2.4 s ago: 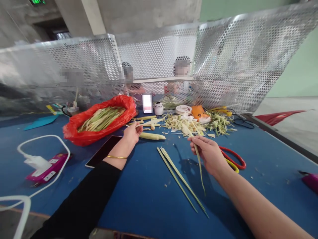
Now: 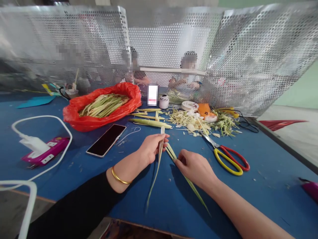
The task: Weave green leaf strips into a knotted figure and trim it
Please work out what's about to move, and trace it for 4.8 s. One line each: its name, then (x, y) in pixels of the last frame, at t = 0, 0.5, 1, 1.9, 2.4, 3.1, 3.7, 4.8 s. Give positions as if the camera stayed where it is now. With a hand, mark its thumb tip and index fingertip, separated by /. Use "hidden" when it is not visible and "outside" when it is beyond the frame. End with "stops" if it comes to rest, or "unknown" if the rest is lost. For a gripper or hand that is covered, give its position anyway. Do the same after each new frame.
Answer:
long pale green leaf strip: (158, 164) (152, 163) (155, 157) (167, 147) (167, 148) (167, 147) (151, 166) (151, 166)
scissors with red and yellow handles: (222, 153) (221, 152) (217, 150) (209, 145) (209, 146) (209, 146) (204, 152) (204, 152)
left hand: (165, 135)/(169, 137) (171, 136)/(174, 140) (175, 130)/(174, 134) (186, 126)/(186, 129) (188, 128)/(188, 130) (182, 121)/(185, 126) (161, 132)/(163, 134) (162, 134)/(164, 136)
right hand: (179, 158)/(182, 162) (230, 157)/(223, 151) unknown

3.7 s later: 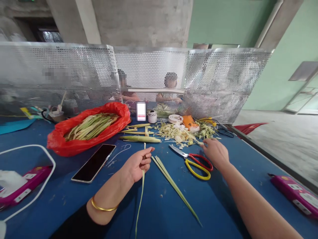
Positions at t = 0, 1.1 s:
right hand: (202, 144)/(202, 145) (171, 119)/(171, 117)

